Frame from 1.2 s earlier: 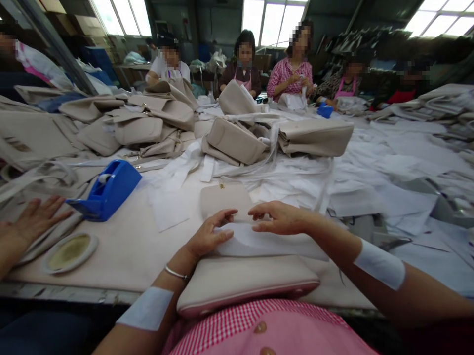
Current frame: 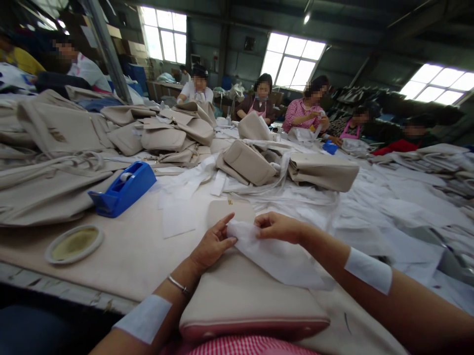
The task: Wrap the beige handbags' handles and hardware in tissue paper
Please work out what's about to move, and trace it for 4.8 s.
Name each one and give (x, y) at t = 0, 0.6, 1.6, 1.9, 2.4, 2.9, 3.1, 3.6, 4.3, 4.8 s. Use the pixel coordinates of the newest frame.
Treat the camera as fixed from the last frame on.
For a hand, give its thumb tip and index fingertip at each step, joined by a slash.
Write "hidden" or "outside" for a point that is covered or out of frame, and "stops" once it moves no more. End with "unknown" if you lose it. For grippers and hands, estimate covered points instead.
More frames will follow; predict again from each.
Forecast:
beige handbag with gold clasp: (248, 284) (253, 284) (253, 292) (253, 293) (259, 289) (260, 281) stops
white tissue paper sheet: (274, 256) (264, 210) (231, 231) (237, 236) (246, 233) (247, 237) (247, 236) (250, 241) (245, 244) (248, 247)
left hand: (238, 241)/(233, 214) (243, 247)/(246, 230) (231, 279)/(243, 277) (239, 231)/(246, 228) (253, 233)/(257, 226) (257, 250)/(265, 241) (259, 252)/(264, 245) (261, 258)/(265, 237) (248, 263)/(251, 235) (249, 267)/(251, 240)
right hand: (256, 242)/(256, 239) (273, 187)/(269, 190) (246, 254)/(238, 251) (247, 254)/(239, 249) (253, 254)/(247, 251) (242, 230)/(236, 221) (240, 240)/(235, 221) (253, 223)/(248, 212) (246, 250)/(242, 226) (256, 255)/(253, 228)

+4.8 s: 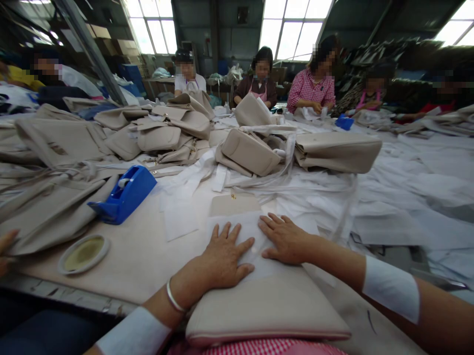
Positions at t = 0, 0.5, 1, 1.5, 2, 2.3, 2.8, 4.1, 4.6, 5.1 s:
beige handbag with gold clasp: (263, 291) (263, 291) (263, 291) (250, 260) (250, 250) (257, 290) (255, 288) (256, 303) (277, 304) (287, 305)
white tissue paper sheet: (252, 247) (244, 247) (250, 246) (257, 246) (256, 243) (259, 252) (261, 252) (248, 271) (275, 261) (273, 261)
left hand: (253, 270)/(254, 238) (239, 272)/(243, 246) (255, 265)/(257, 231) (255, 266)/(260, 235) (253, 266)/(259, 237) (257, 267)/(259, 238) (256, 264)/(260, 240) (242, 262)/(244, 252) (266, 270)/(258, 257) (259, 247)/(250, 254)
right hand: (261, 255)/(257, 224) (241, 259)/(233, 229) (256, 258)/(249, 226) (233, 212)/(234, 203) (229, 193)/(233, 180) (237, 205)/(240, 205) (248, 221)/(252, 225) (262, 266)/(245, 260) (284, 258)/(285, 234) (290, 257)/(284, 248)

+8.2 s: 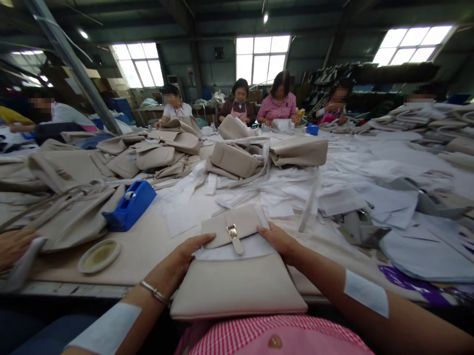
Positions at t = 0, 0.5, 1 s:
beige handbag with gold clasp: hidden (252, 259) (259, 215)
white tissue paper sheet: hidden (256, 250) (258, 204)

